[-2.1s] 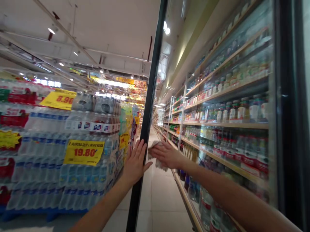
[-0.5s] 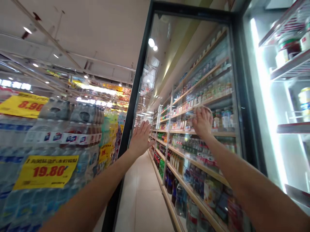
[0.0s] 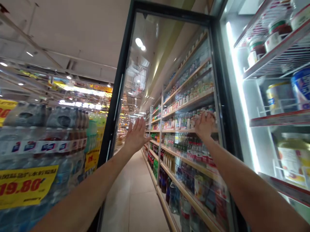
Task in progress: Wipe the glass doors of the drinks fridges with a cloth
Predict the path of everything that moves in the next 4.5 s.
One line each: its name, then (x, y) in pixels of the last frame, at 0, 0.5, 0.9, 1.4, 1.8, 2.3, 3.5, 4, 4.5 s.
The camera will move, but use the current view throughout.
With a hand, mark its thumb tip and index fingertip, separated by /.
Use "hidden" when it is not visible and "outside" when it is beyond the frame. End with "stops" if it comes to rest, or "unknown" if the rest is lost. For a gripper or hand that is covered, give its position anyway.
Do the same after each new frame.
crumpled off-white cleaning cloth: (204, 119) (196, 119) (203, 123) (187, 133) (186, 137) (191, 148) (202, 172) (224, 197) (208, 198)
left hand: (151, 136)/(146, 122) (157, 135)/(151, 121) (157, 134)/(151, 121) (159, 139)/(154, 125) (168, 153)/(165, 136) (170, 160)/(166, 141) (177, 188)/(173, 166) (179, 210)/(178, 185) (183, 218)/(184, 199)
right hand: (195, 120)/(199, 113) (192, 125)/(194, 117) (196, 127)/(198, 118) (190, 136)/(189, 127) (189, 140)/(188, 130) (190, 154)/(188, 143) (198, 178)/(197, 166) (211, 201)/(214, 188) (207, 206)/(210, 191)

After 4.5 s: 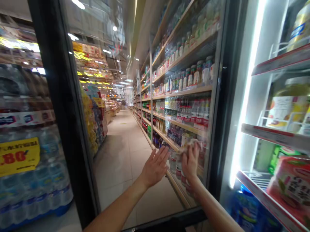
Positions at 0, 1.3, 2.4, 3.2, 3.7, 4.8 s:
crumpled off-white cleaning cloth: (190, 148) (144, 155) (132, 109) (136, 80) (125, 68) (127, 87)
left hand: (167, 164)/(169, 152) (142, 160)/(146, 149) (145, 122)/(143, 110) (153, 96)/(152, 84) (144, 79)/(139, 65) (129, 92)/(128, 79)
right hand: (188, 154)/(192, 143) (173, 134)/(174, 123) (179, 120)/(182, 108) (179, 105)/(181, 94) (181, 100)/(183, 87) (169, 95)/(170, 82)

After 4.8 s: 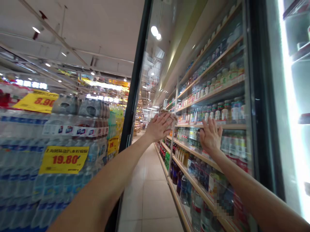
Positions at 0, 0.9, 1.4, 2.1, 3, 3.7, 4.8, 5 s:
crumpled off-white cleaning cloth: (166, 121) (153, 153) (150, 145) (174, 153) (175, 120) (178, 138) (186, 145) (237, 155)
left hand: (167, 125)/(168, 115) (155, 163)/(160, 154) (156, 168)/(160, 156) (177, 164)/(182, 153) (184, 138)/(185, 125) (182, 150)/(185, 140) (167, 164)/(158, 146) (167, 163)/(160, 148)
right hand: (201, 130)/(202, 120) (197, 138)/(197, 127) (197, 147)/(195, 136) (199, 161)/(197, 149) (205, 176)/(205, 161) (199, 178)/(199, 163) (189, 156)/(186, 148) (224, 159)/(228, 149)

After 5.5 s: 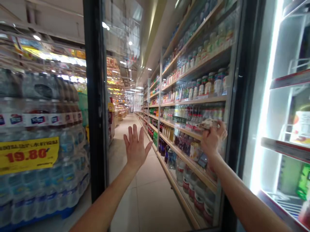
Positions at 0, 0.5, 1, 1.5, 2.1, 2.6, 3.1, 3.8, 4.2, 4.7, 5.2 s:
crumpled off-white cleaning cloth: (213, 126) (214, 129) (202, 144) (196, 151) (171, 167) (178, 172) (169, 156) (124, 197) (122, 198) (125, 149) (174, 108)
left hand: (150, 141)/(142, 128) (150, 141)/(142, 128) (154, 160)/(147, 147) (154, 162)/(148, 148) (155, 167)/(149, 153) (154, 170)/(150, 158) (142, 175)/(143, 163) (116, 202)/(116, 185) (110, 189)/(108, 173) (118, 157)/(114, 141) (137, 137)/(132, 124)
right hand: (201, 130)/(201, 121) (204, 135)/(211, 125) (195, 152)/(200, 142) (192, 162)/(197, 152) (177, 173)/(174, 161) (181, 173)/(177, 163) (167, 164)/(162, 156) (125, 196)/(116, 189) (118, 196)/(111, 191) (127, 154)/(120, 149) (173, 122)/(173, 112)

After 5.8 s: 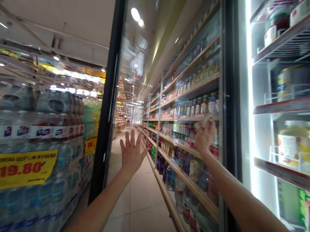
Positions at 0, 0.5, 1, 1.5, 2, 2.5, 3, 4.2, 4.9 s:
crumpled off-white cleaning cloth: (204, 124) (191, 123) (176, 122) (161, 117) (132, 100) (135, 101) (143, 108) (132, 117) (152, 131)
left hand: (148, 146)/(142, 132) (153, 134)/(147, 121) unknown
right hand: (200, 132)/(205, 124) (194, 126)/(195, 118) (180, 122)/(178, 114) (163, 122)/(160, 112) (185, 125)/(186, 115) (184, 127)/(184, 118) (183, 128)/(184, 119) (185, 132)/(184, 122) (185, 133)/(184, 123)

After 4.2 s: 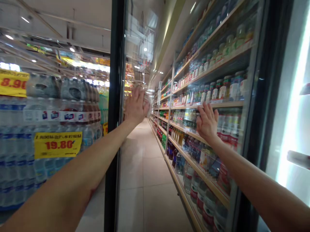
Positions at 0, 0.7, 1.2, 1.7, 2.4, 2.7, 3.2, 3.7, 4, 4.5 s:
crumpled off-white cleaning cloth: (139, 101) (161, 116) (158, 92) (173, 112) (184, 104) (188, 112) (250, 110) (217, 100) (239, 107) (243, 115)
left hand: (154, 112)/(155, 101) (165, 123)/(170, 113) (170, 111)/(171, 99) (178, 123)/(180, 112) (192, 118)/(195, 107) (188, 123)/(191, 107) (162, 125)/(157, 108) stops
right hand: (198, 118)/(198, 107) (198, 119)/(198, 108) (201, 121)/(202, 110) (206, 126)/(207, 114) (211, 131)/(212, 119) (191, 127)/(190, 112) (234, 110)/(235, 103) (210, 102)/(208, 98) (225, 108)/(229, 98) (224, 114)/(232, 105)

